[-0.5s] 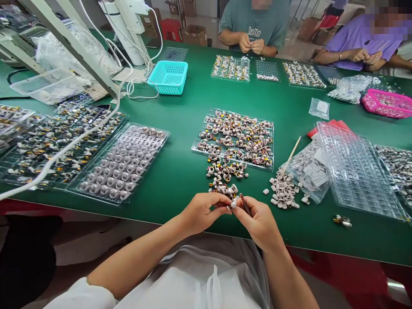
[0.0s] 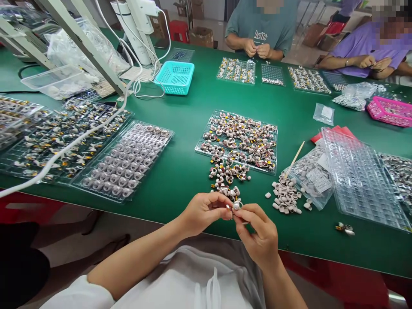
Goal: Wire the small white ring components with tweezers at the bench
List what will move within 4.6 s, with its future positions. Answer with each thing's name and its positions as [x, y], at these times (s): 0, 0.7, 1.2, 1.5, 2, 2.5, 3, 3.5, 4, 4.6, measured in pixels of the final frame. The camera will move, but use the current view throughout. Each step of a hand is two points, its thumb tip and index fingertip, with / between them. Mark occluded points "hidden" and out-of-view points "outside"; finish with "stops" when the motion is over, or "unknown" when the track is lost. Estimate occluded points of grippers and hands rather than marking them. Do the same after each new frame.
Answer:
metal tweezers: [246, 223] [239, 234] [233, 240] [254, 229] [271, 219] [283, 236] [272, 231] [267, 241] [267, 215] [268, 227]
left hand: [231, 214]/[232, 207] [228, 209]/[233, 212] [230, 217]/[232, 215] [234, 215]/[235, 212] [236, 207]/[234, 204] [229, 205]/[234, 201] [231, 207]/[236, 203] stops
right hand: [238, 219]/[232, 215] [239, 228]/[229, 221] [238, 230]/[223, 221] [246, 226]/[239, 219] [275, 219]/[259, 207] [263, 226]/[263, 219] [253, 223]/[253, 217] [248, 230]/[245, 225] [254, 212]/[253, 209] [253, 226]/[251, 223]

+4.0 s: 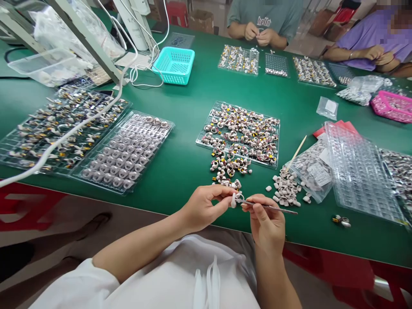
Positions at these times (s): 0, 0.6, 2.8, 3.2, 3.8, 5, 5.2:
metal tweezers: [269, 207] [271, 219] hidden [251, 203] stops
right hand: [256, 204]/[255, 201] [255, 217]/[254, 214] unknown

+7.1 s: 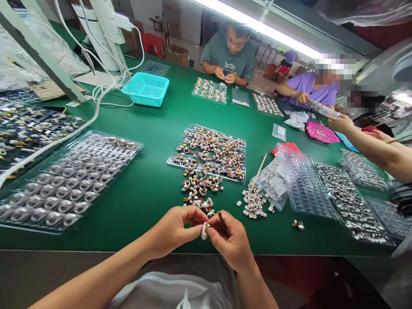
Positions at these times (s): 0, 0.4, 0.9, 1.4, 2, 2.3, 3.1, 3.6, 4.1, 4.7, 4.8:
white ring component: [205, 230] [213, 228] [207, 219] [205, 216] [206, 217] [207, 220] [212, 221] [206, 215] stops
metal tweezers: [223, 223] [229, 221] [241, 225] [244, 236] [240, 235] [242, 234] [260, 205] [251, 204] [225, 231] [232, 235] [231, 233]
small white plastic cap: hidden hidden hidden hidden hidden hidden hidden hidden [216, 211] [212, 221] [211, 219]
left hand: [208, 228]/[210, 227] [215, 227]/[218, 219] [211, 218]/[212, 216] [208, 215]/[209, 212] [207, 217]/[208, 214] [208, 222]/[209, 219] [216, 224]/[216, 224] [208, 217]/[208, 217] [210, 216]/[211, 211] [207, 212]/[208, 211] [209, 214]/[210, 213]
right hand: [209, 230]/[209, 230] [216, 224]/[216, 223] [234, 223]/[223, 218] [236, 235]/[230, 228] [232, 233]/[226, 227] [232, 234]/[223, 231] [254, 200]/[251, 196] [245, 199]/[242, 197] [215, 221]/[216, 210] [214, 226]/[214, 222] [213, 225]/[212, 220]

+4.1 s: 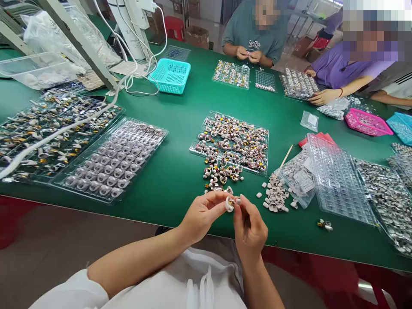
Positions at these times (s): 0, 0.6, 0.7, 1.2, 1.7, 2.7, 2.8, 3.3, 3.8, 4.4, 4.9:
metal tweezers: [247, 220] [254, 225] [253, 223] [255, 222] [258, 220] [255, 214] [255, 214] [256, 217] [253, 218] [246, 225] [244, 232]
small white plastic cap: [238, 200] [234, 209] [232, 207] [232, 207] hidden hidden hidden hidden hidden hidden hidden
left hand: [233, 204]/[234, 199] [231, 200]/[230, 198] [232, 202]/[232, 201] [229, 206]/[234, 201] [230, 207]/[241, 202] [231, 209]/[238, 205] [231, 210]/[238, 206] [232, 210]/[239, 208] [231, 211]/[239, 205] [233, 207]/[233, 202] [233, 213]/[234, 207]
right hand: [237, 209]/[239, 199] [235, 213]/[236, 210] [234, 213]/[234, 208] [235, 211]/[233, 206] [236, 211]/[235, 205] [236, 209]/[236, 208] [237, 210]/[237, 209] [238, 212]/[237, 212] [238, 211]/[237, 210] [237, 213]/[233, 204] [232, 214]/[232, 206]

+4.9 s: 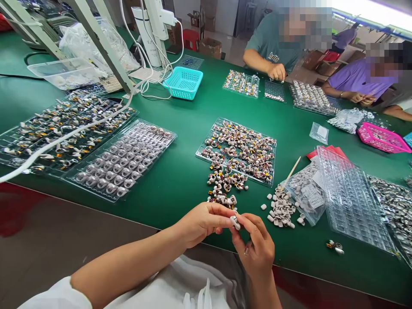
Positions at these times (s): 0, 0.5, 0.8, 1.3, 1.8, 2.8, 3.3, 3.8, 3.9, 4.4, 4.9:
white ring component: [235, 222] [236, 223] [238, 223] [238, 219] [235, 218] [227, 231] [226, 230] [230, 236] [231, 237] [244, 239] [237, 239]
metal tweezers: [247, 247] [243, 250] [252, 246] [250, 239] [243, 236] hidden hidden hidden hidden hidden [255, 255]
left hand: [236, 225]/[238, 218] [237, 225]/[238, 218] [238, 225]/[242, 220] [238, 220]/[240, 215] [239, 219]/[242, 215] [232, 233]/[232, 220] unknown
right hand: [235, 226]/[236, 217] [236, 227]/[236, 217] [239, 227]/[238, 219] [239, 225]/[236, 216] [237, 223]/[235, 214] [228, 238]/[226, 229] [220, 243]/[222, 230] unknown

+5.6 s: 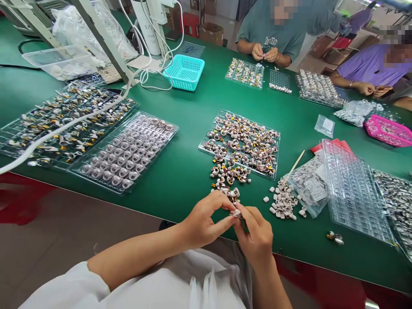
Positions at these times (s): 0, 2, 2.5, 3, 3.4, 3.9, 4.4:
white ring component: [236, 214] [223, 217] [134, 114] hidden hidden hidden hidden
metal tweezers: [245, 227] hidden hidden [259, 231] [244, 209] [261, 208] [256, 214]
white ring component: hidden hidden hidden [235, 207] [236, 206] [245, 208] [239, 214]
left hand: [236, 220]/[237, 214] [217, 218]/[220, 211] [141, 111]/[142, 110] [142, 124]/[152, 126] [228, 211]/[236, 201] [231, 208]/[240, 197] [237, 218]/[239, 211]

